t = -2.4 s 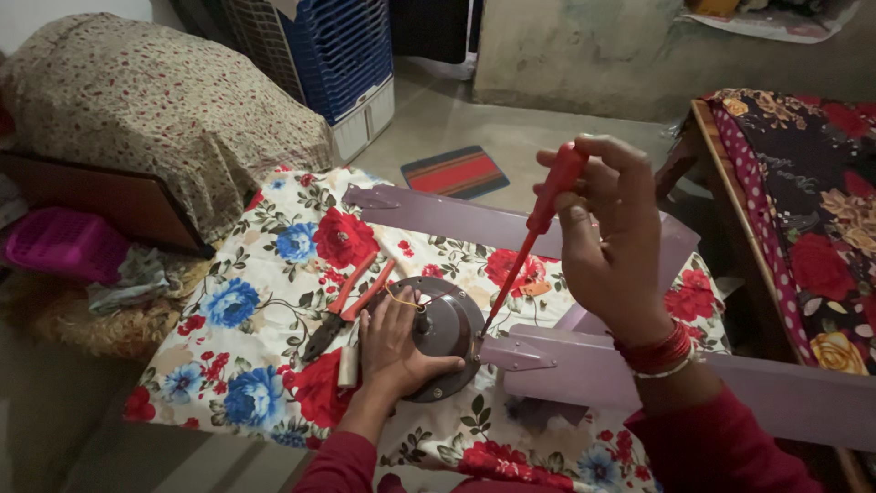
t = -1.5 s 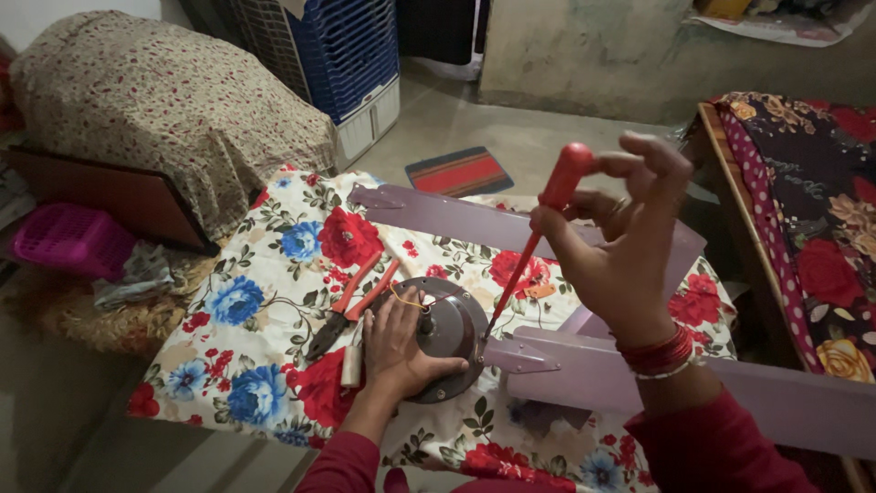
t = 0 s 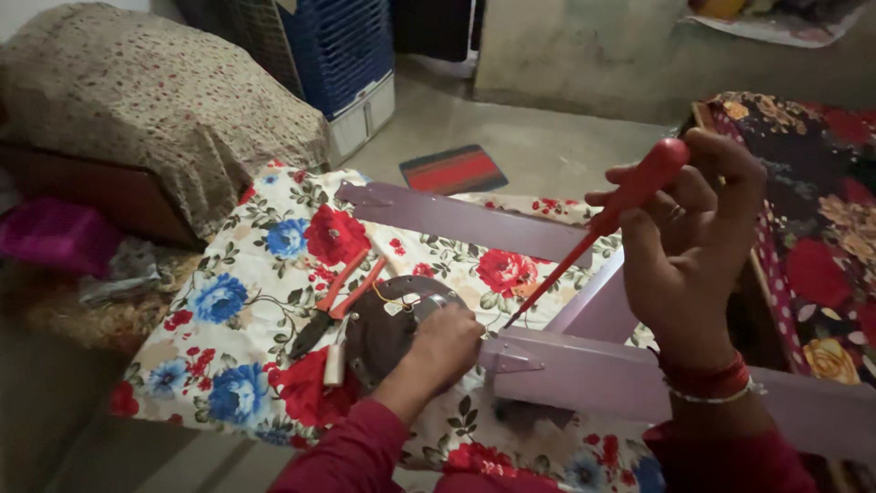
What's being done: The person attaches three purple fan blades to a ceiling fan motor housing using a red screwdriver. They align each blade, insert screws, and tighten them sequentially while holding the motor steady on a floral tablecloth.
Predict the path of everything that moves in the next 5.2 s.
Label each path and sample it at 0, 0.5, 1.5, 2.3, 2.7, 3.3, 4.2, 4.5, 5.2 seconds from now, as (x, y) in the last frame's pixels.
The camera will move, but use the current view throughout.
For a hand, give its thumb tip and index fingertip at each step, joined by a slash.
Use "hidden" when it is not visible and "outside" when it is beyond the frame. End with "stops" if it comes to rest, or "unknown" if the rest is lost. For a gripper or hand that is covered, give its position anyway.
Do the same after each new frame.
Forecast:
red screwdriver: (601, 225) (613, 221) (628, 211) (667, 237) (570, 255) (544, 274) (539, 275) (533, 279) (507, 274)
left hand: (472, 340)/(471, 341) (471, 341)/(472, 338) (480, 337)/(470, 329) (480, 335)/(481, 320) (463, 374)/(457, 335) (446, 364)/(392, 289) (450, 368)/(397, 296) stops
right hand: (632, 207)/(686, 147) (650, 200)/(704, 144) (668, 189)/(718, 133) (691, 228)/(768, 168) (593, 239)/(649, 180) (567, 255)/(621, 196) (561, 257)/(613, 191) (537, 264)/(597, 204) (512, 248)/(542, 192)

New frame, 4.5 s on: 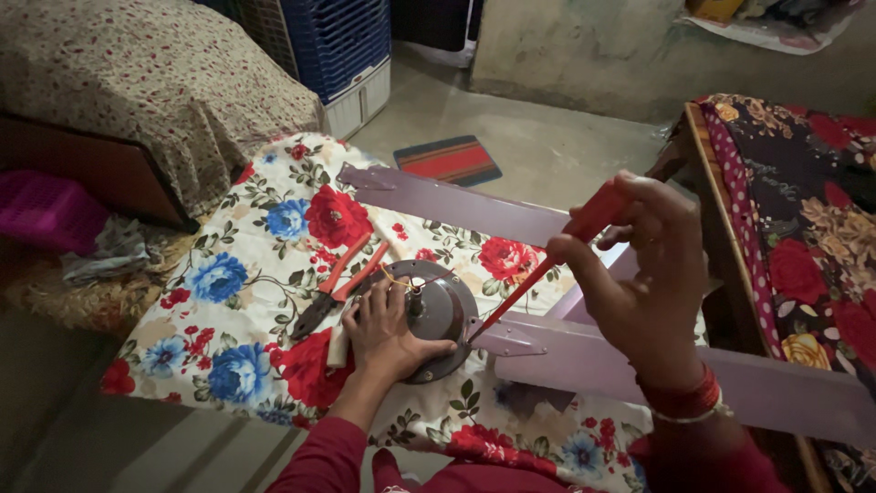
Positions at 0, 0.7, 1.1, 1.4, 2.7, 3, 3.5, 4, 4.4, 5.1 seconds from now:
red screwdriver: (553, 257) (529, 251) (528, 250) (527, 248) (537, 233) (539, 236) (530, 238) (528, 231) (526, 245) (528, 238)
right hand: (557, 244)/(623, 183) (534, 226)/(568, 170) (526, 226)/(567, 169) (526, 227)/(562, 164) (552, 201)/(570, 138) (532, 207)/(584, 156) (553, 213)/(556, 156) (521, 209)/(574, 146) (552, 222)/(542, 159) (555, 211)/(546, 154)

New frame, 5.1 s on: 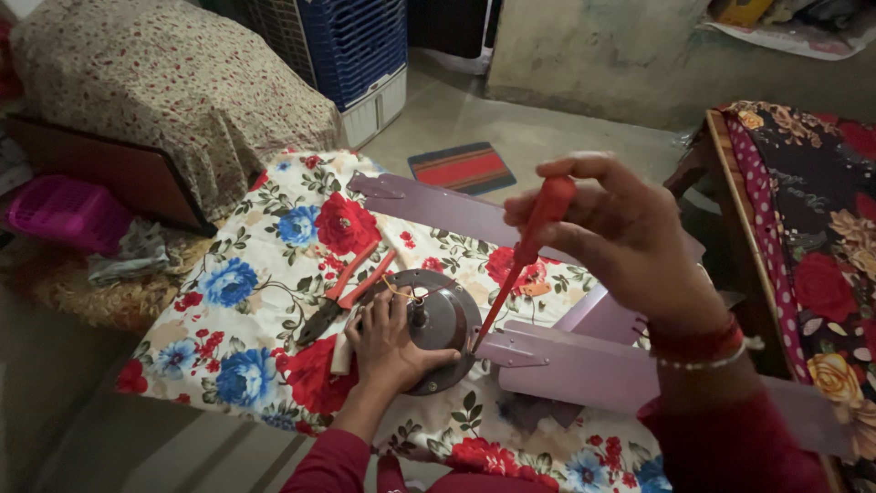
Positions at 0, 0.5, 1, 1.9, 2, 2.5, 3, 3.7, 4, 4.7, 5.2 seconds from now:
right hand: (550, 228)/(542, 171) (509, 244)/(563, 172) (537, 238)/(554, 170) (522, 233)/(591, 162) (520, 236)/(582, 163) (525, 216)/(576, 138) (522, 240)/(535, 148) (514, 232)/(557, 153) (524, 232)/(553, 152) (541, 228)/(550, 159) (501, 236)/(556, 159)

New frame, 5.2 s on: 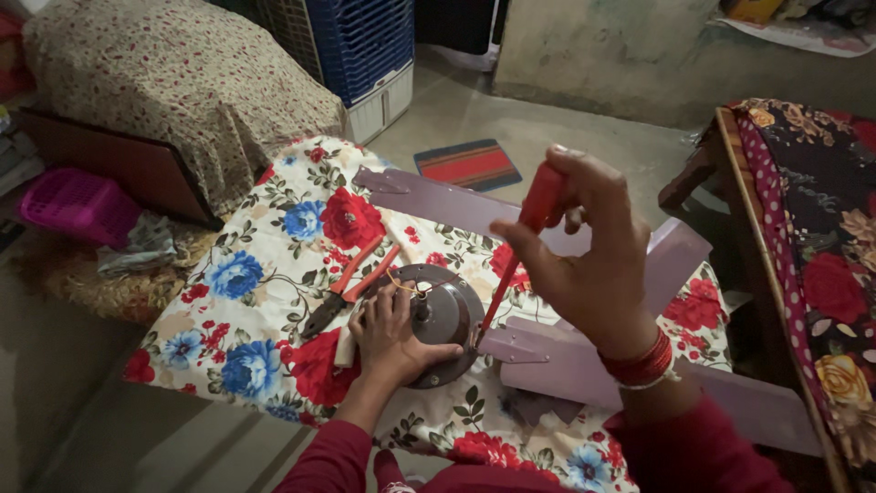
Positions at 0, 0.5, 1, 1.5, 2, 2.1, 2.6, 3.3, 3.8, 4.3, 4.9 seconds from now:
red screwdriver: (520, 248) (536, 232) (528, 237) (536, 238) (546, 239) (543, 239) (541, 245) (677, 239) (767, 245) (753, 266) (658, 359)
purple fan blade: (630, 375) (630, 375) (630, 375) (630, 375) (630, 375) (630, 375) (630, 375) (630, 375) (630, 375) (630, 375) (664, 392)
left hand: (460, 354)/(408, 281) (459, 355)/(407, 281) (460, 356)/(407, 281) (459, 354)/(407, 279) (455, 350)/(402, 278) (449, 347)/(394, 292) (469, 356)/(465, 333) (474, 349)/(466, 341) (514, 298)/(516, 292) (472, 320)/(467, 308) (475, 359)/(476, 334)
right hand: (503, 228)/(559, 151) (551, 203)/(562, 139) (555, 201)/(561, 144) (565, 209)/(572, 143) (575, 209)/(602, 141) (554, 212)/(594, 127) (542, 236)/(602, 145) (690, 213)/(791, 144) (770, 227)/(875, 161) (746, 244)/(768, 175) (570, 413)/(538, 317)

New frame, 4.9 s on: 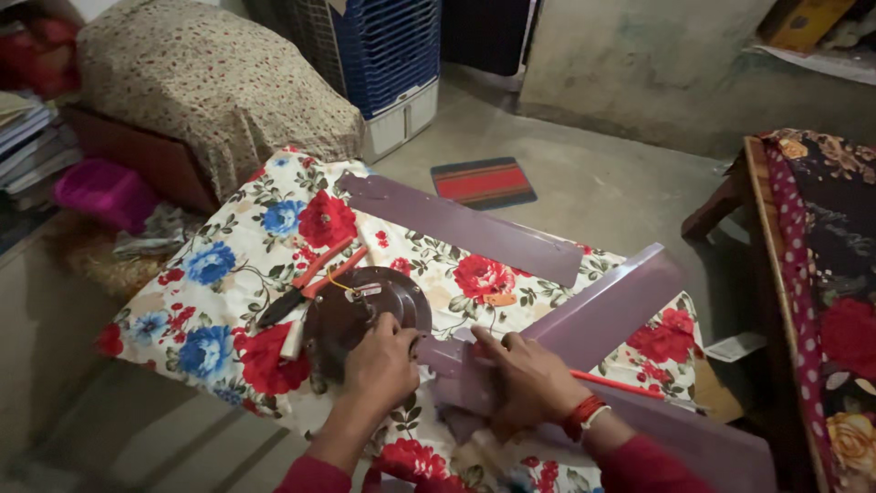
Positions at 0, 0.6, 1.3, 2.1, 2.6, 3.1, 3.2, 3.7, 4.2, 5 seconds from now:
red screwdriver: (591, 379) (601, 336) (593, 335) (493, 314) (513, 326) (485, 338) (487, 342) (508, 361) (624, 370) (687, 355)
purple fan blade: (609, 418) (616, 348) (605, 341) (538, 313) (538, 313) (538, 313) (538, 313) (538, 313) (538, 313) (564, 357)
red-handled pliers: (304, 286) (304, 286) (304, 286) (304, 286) (310, 278) (276, 254) (275, 253) (271, 265) stops
left hand: (412, 362)/(417, 338) (437, 360)/(429, 356) (395, 336)/(372, 322) (380, 356)/(339, 274) (303, 285)/(290, 269) (288, 272)/(273, 263) (285, 271)/(269, 257) (230, 311)/(190, 285) (372, 396)/(372, 378) (450, 413)/(450, 404)
right hand: (495, 426)/(476, 325) (533, 412)/(473, 363) (507, 386)/(464, 358) (414, 361)/(414, 307) (428, 328)/(453, 282) (454, 358)/(482, 319) (454, 363)/(485, 331) (475, 374)/(503, 341) (616, 338)/(619, 315) (612, 385)/(633, 325)

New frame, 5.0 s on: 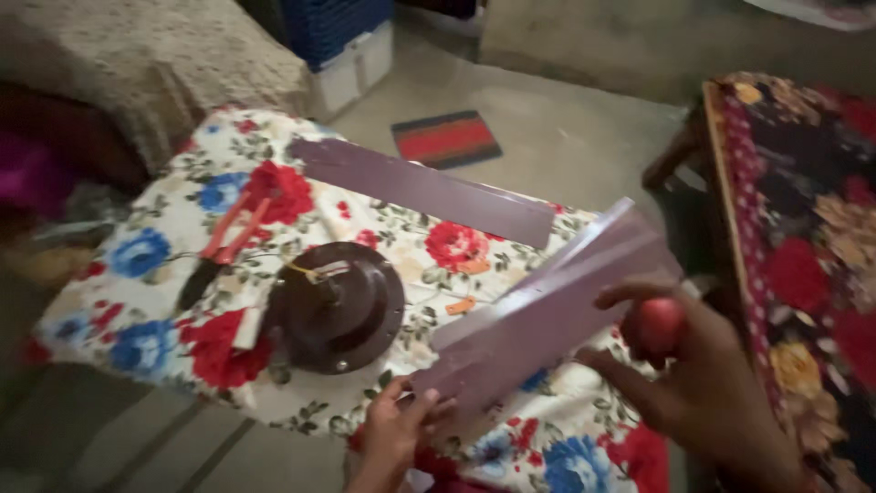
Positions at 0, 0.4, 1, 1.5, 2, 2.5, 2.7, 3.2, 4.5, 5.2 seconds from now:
red screwdriver: (657, 329) (636, 327) (601, 365) (638, 392) (627, 383) (609, 386) (614, 382) (612, 373) (612, 385) (613, 384)
purple fan blade: (541, 333) (583, 371) (560, 387) (615, 415) (606, 407) (595, 410) (601, 408) (583, 397) (578, 407) (577, 407)
small orange gasket: (460, 305) (460, 305) (460, 305) (441, 316) (418, 328) (413, 316) (411, 311) (409, 321) stops
left hand: (433, 391)/(432, 382) (407, 351)/(414, 351) (432, 394)/(425, 392) (468, 309)/(469, 309) (419, 332)/(414, 332) (412, 325)/(406, 323) (413, 324)/(407, 319) (409, 350)/(406, 334) (402, 348)/(409, 333) (412, 342)/(407, 323)
right hand: (588, 360)/(607, 301) (533, 432)/(501, 313) (512, 420)/(492, 322) (545, 453)/(521, 350) (546, 451)/(518, 351) (531, 456)/(503, 355) (534, 449)/(505, 351) (525, 435)/(501, 327) (529, 452)/(509, 341) (531, 449)/(508, 340)

